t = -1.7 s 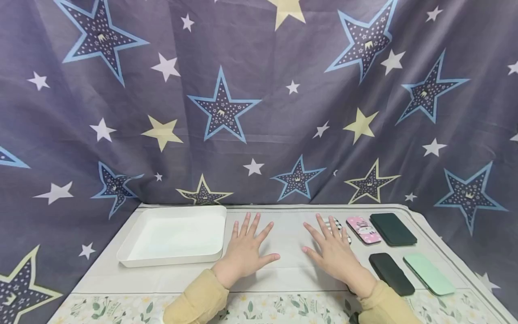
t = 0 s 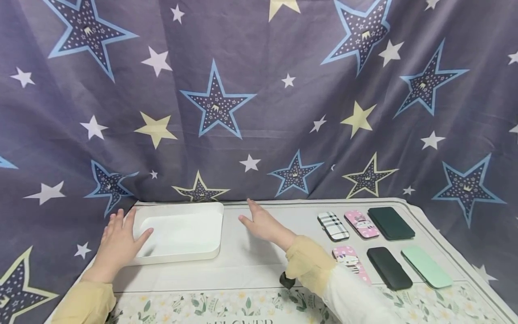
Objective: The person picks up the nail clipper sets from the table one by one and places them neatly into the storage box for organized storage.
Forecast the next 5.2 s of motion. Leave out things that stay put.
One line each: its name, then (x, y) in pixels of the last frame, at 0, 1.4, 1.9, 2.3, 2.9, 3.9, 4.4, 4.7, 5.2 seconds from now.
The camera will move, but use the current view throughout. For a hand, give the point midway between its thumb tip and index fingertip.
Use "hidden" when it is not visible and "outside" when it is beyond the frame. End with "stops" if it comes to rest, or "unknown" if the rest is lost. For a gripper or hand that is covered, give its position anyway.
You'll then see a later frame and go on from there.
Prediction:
white plastic tray: (173, 234) (174, 234) (174, 234) (174, 233) (177, 234) (205, 238) (222, 244) (232, 246) (243, 248)
left hand: (138, 216) (123, 230) (123, 230) (123, 229) (126, 229) (152, 234) (168, 239) (177, 241) (188, 243)
right hand: (239, 205) (218, 222) (214, 225) (213, 226) (218, 228) (246, 233) (262, 238) (271, 240) (284, 243)

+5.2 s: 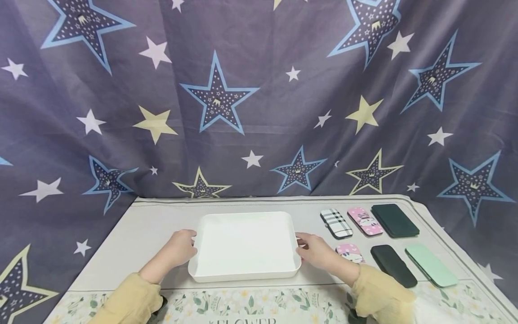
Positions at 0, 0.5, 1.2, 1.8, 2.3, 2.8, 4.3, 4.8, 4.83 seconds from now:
white plastic tray: (245, 247) (261, 250) (277, 254) stops
left hand: (189, 241) (203, 244) (220, 251) (224, 250) (225, 237) (222, 236) stops
right hand: (287, 241) (303, 244) (319, 248) (325, 251) (325, 252) (323, 252) (339, 231) (343, 245) (344, 246)

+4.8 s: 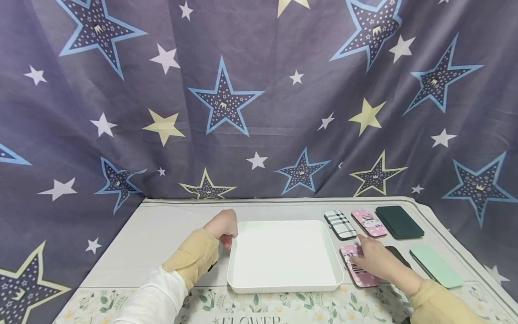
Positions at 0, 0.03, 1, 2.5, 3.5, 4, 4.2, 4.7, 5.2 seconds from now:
pink polka-dot cartoon nail clipper case: (359, 266) (359, 266) (358, 265) (361, 250) (299, 226) (277, 230) (272, 232) (264, 243) (256, 245)
right hand: (347, 245) (348, 246) (347, 250) (353, 240) (295, 214) (273, 219) (268, 222) (260, 231) (253, 235)

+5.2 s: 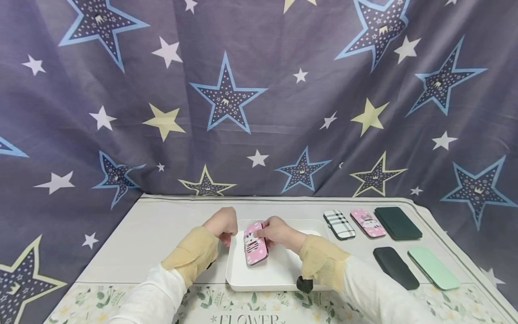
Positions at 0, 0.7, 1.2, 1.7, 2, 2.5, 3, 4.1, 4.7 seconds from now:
right hand: (252, 233) (244, 236) (245, 239) (247, 239) (248, 239) (246, 223) (258, 204) (349, 201) (374, 214)

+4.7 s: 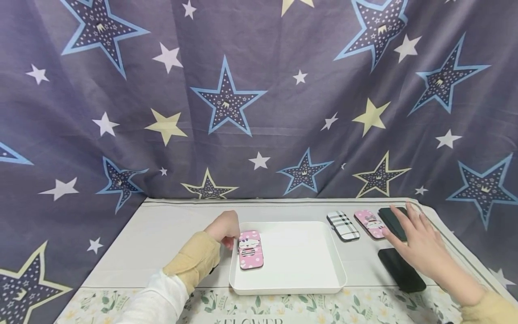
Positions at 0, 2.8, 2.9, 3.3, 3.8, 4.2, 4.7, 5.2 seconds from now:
black nail clipper case: (401, 270) (400, 269) (400, 269) (401, 269) (400, 267) (393, 262) (386, 246) (366, 231)
right hand: (378, 215) (383, 251) unknown

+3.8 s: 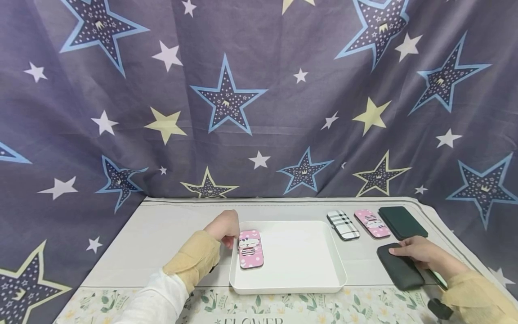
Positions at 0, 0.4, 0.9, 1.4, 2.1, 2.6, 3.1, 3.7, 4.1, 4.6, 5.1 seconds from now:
black nail clipper case: (401, 266) (394, 261) (386, 245) (367, 230) (328, 227) (305, 230) (285, 239) (277, 247) stops
right hand: (385, 251) (381, 246) (371, 231) (353, 216) (316, 211) (294, 215) (276, 224) (269, 230) (267, 232) (270, 234) (272, 239)

